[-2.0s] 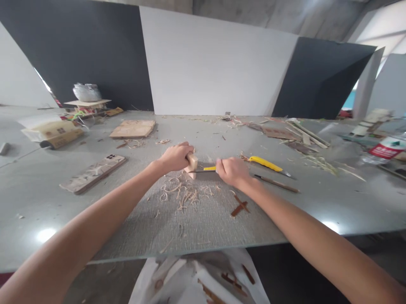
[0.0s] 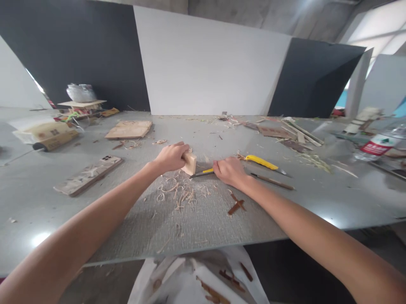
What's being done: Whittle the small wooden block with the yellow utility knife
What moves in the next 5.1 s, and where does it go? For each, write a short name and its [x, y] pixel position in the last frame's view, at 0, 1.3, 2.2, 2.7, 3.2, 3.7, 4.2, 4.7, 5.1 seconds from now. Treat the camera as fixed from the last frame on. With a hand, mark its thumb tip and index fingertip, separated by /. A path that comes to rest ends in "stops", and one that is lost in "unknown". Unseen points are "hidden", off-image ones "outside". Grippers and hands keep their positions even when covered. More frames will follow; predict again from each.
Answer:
yellow utility knife: [211, 171] [216, 162] [211, 169] [217, 159] [215, 166] [218, 156] [213, 165] [217, 157] [215, 164]
right hand: [215, 162]/[221, 170] [221, 156]/[225, 168] [218, 162]/[223, 169] [225, 153]/[227, 165] [220, 160]/[225, 168] [225, 150]/[227, 162] [221, 159]/[225, 167] [224, 152]/[227, 162] [221, 157]/[224, 165]

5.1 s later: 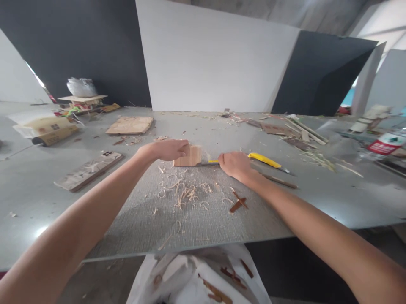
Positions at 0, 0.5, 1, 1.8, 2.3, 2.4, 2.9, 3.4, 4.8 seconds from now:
yellow utility knife: [216, 161] [218, 152] [216, 153] [219, 156] [215, 165] [215, 165] [217, 159] [220, 161] [224, 155]
white tissue: hidden hidden hidden hidden hidden hidden hidden [225, 161] [233, 156]
right hand: [222, 155]/[225, 163] [225, 147]/[227, 158] [223, 147]/[225, 158] [225, 150]/[227, 160] [220, 157]/[226, 165] [221, 157]/[226, 166] [223, 154]/[227, 165] [225, 153]/[225, 166] [226, 146]/[223, 162]

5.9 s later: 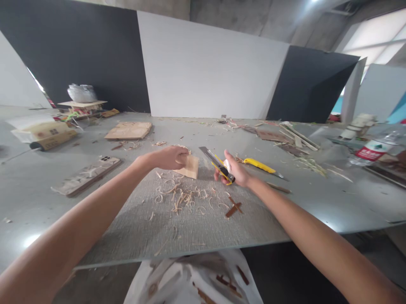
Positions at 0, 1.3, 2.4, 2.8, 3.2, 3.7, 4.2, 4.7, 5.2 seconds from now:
yellow utility knife: [220, 168] [227, 157] [223, 157] [237, 156] [233, 159] [229, 162] [217, 160] [217, 166] [216, 169]
white tissue: [227, 165] [234, 163] [226, 155] [241, 152] [237, 156] [229, 154] [222, 158] [222, 159] [221, 163]
right hand: [225, 152]/[219, 172] [230, 158]/[221, 159] [222, 151]/[221, 155] [233, 149]/[231, 151] [228, 151]/[225, 157] [227, 159]/[224, 158] [218, 164]/[218, 161] [218, 161]/[219, 170] [217, 169]/[222, 173]

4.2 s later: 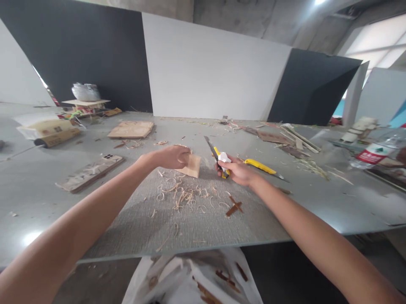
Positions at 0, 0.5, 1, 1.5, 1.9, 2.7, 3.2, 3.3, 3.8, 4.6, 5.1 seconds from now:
yellow utility knife: [218, 160] [218, 165] [217, 169] [217, 169] [215, 168] [217, 162] [215, 168] [215, 169] [214, 168] [214, 174] [214, 168]
white tissue: [223, 158] [224, 159] [222, 163] [223, 164] [222, 174] [225, 164] [223, 168] [223, 169] [222, 169] [221, 175] [222, 170]
right hand: [219, 163]/[219, 161] [219, 160]/[220, 170] [218, 169]/[222, 172] [220, 165]/[224, 174] [222, 170]/[221, 177] [222, 162]/[219, 168] [222, 166]/[220, 174] [220, 168]/[221, 176] [220, 167]/[218, 175] [218, 172]/[224, 180] [221, 168]/[220, 176]

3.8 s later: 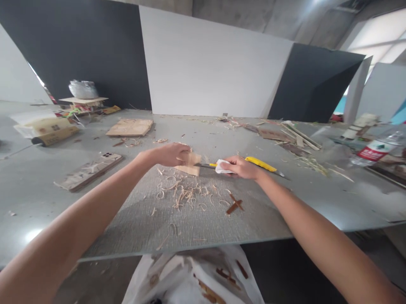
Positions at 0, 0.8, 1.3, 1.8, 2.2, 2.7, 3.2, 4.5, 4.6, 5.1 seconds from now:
yellow utility knife: [214, 166] [215, 172] [214, 166] [210, 169] [208, 176] [211, 166] [206, 176] [208, 171] stops
white tissue: [223, 167] [222, 173] [223, 168] [218, 171] [216, 177] [220, 167] [214, 177] [215, 172] stops
left hand: [184, 162]/[192, 154] [185, 162]/[192, 155] [178, 156]/[191, 158] [187, 171]/[193, 161] stops
right hand: [221, 165]/[219, 173] [219, 170]/[224, 178] [222, 166]/[221, 174] [216, 169]/[218, 176] [212, 174]/[219, 182] [218, 165]/[217, 172] [214, 174]/[215, 180] [215, 169]/[215, 175] stops

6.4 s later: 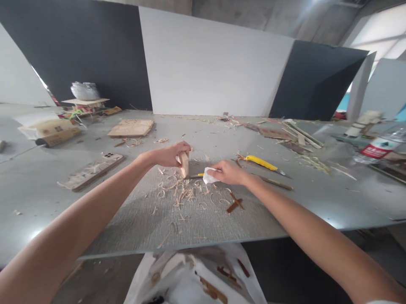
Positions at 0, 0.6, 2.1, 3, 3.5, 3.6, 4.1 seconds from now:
yellow utility knife: [202, 175] [201, 175] [202, 169] [203, 165] [201, 175] [201, 177] [201, 172]
white tissue: [210, 176] [209, 175] [210, 170] [211, 168] [208, 176] stops
right hand: [208, 172]/[216, 180] [206, 172]/[216, 180] [207, 167]/[209, 175] [209, 165]/[214, 174] [207, 172]/[214, 181] [207, 173]/[215, 182] [207, 170]/[209, 177]

